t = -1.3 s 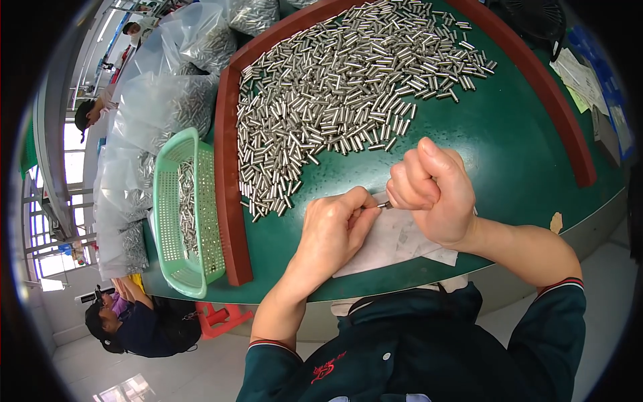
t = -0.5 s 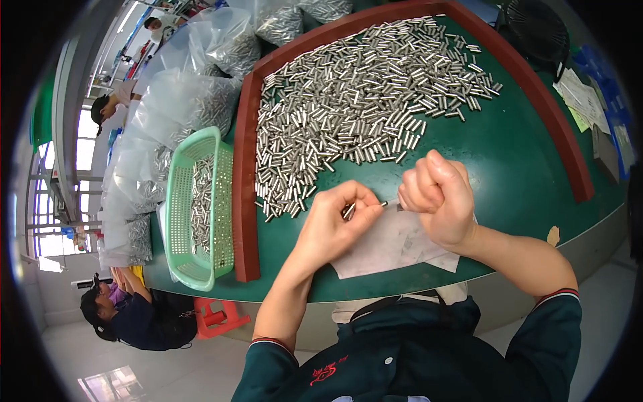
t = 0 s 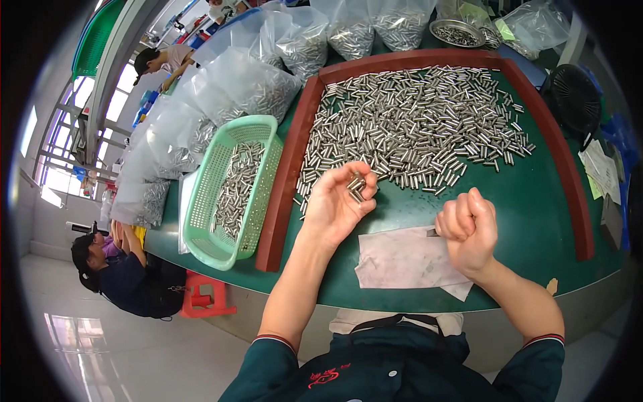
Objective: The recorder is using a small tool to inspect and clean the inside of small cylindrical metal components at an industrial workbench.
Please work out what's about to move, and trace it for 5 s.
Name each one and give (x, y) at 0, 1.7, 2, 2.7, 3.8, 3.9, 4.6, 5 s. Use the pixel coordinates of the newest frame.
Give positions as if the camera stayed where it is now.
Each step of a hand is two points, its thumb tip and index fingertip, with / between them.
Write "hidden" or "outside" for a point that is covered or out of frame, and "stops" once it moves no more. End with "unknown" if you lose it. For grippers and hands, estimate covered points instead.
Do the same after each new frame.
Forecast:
handful of small metal cylinders: (357, 188) (372, 180) (379, 183) (384, 204) (414, 238) (414, 238) (413, 237) (403, 219)
left hand: (343, 164)/(360, 170) (366, 175)/(361, 186) (371, 182)/(376, 182) (379, 199)/(383, 201) (410, 241)/(402, 235) (410, 241)/(402, 236) (412, 240)/(405, 235) (401, 218)/(398, 220)

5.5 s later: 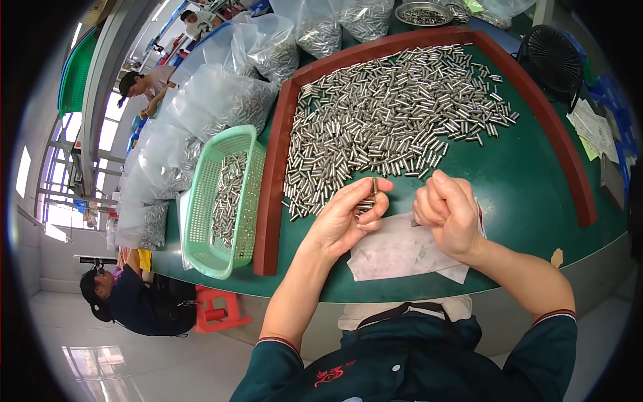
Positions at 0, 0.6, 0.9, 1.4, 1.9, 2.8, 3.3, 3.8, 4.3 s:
left hand: (365, 181)/(383, 189) (193, 205)/(185, 198) (337, 198)/(332, 192) (363, 193)/(357, 191) (265, 286)/(263, 290) (274, 288)/(265, 285) (343, 196)/(335, 195) (354, 200)/(350, 194) (358, 195)/(359, 190)
right hand: (433, 175)/(446, 214) (432, 176)/(445, 215) (436, 173)/(448, 212) (434, 174)/(447, 215) (439, 167)/(450, 207) (444, 167)/(454, 208) (432, 176)/(446, 215) (436, 178)/(449, 217) (434, 173)/(448, 214)

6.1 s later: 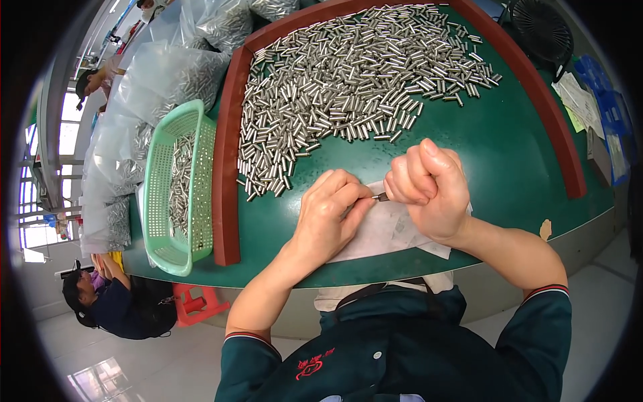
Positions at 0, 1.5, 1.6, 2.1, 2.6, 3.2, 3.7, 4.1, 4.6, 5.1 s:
small metal cylinder: hidden (376, 197) (377, 196) (351, 168) (354, 163) (338, 167) hidden hidden hidden hidden
right hand: (424, 136)/(432, 190) (422, 141)/(431, 193) (419, 143)/(428, 195) (428, 145)/(437, 192) (436, 132)/(443, 181) (424, 135)/(435, 184) (420, 136)/(434, 185) stops

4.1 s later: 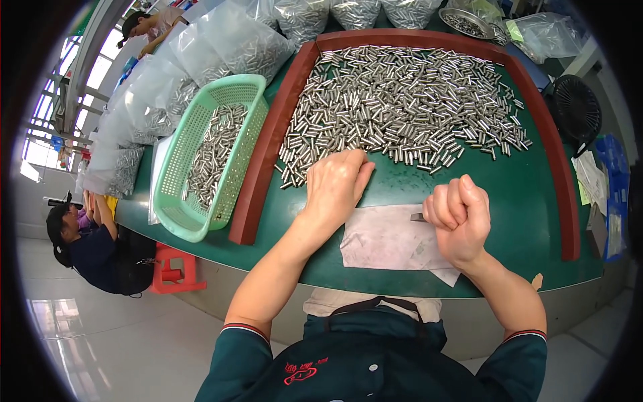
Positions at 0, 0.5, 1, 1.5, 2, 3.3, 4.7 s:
small metal cylinder: hidden (375, 167) (377, 172) (395, 215) (397, 218) (380, 187) hidden
left hand: (365, 167)/(357, 166) (367, 171)/(374, 159) (367, 173)/(378, 168) (388, 220)/(385, 215) (388, 221)/(384, 216) (374, 181)/(383, 182) (389, 231)/(388, 225)
right hand: (463, 176)/(463, 220) (460, 177)/(460, 220) (461, 177)/(459, 219) (465, 178)/(462, 222) (461, 175)/(457, 222) (446, 179)/(446, 219) (446, 175)/(448, 217)

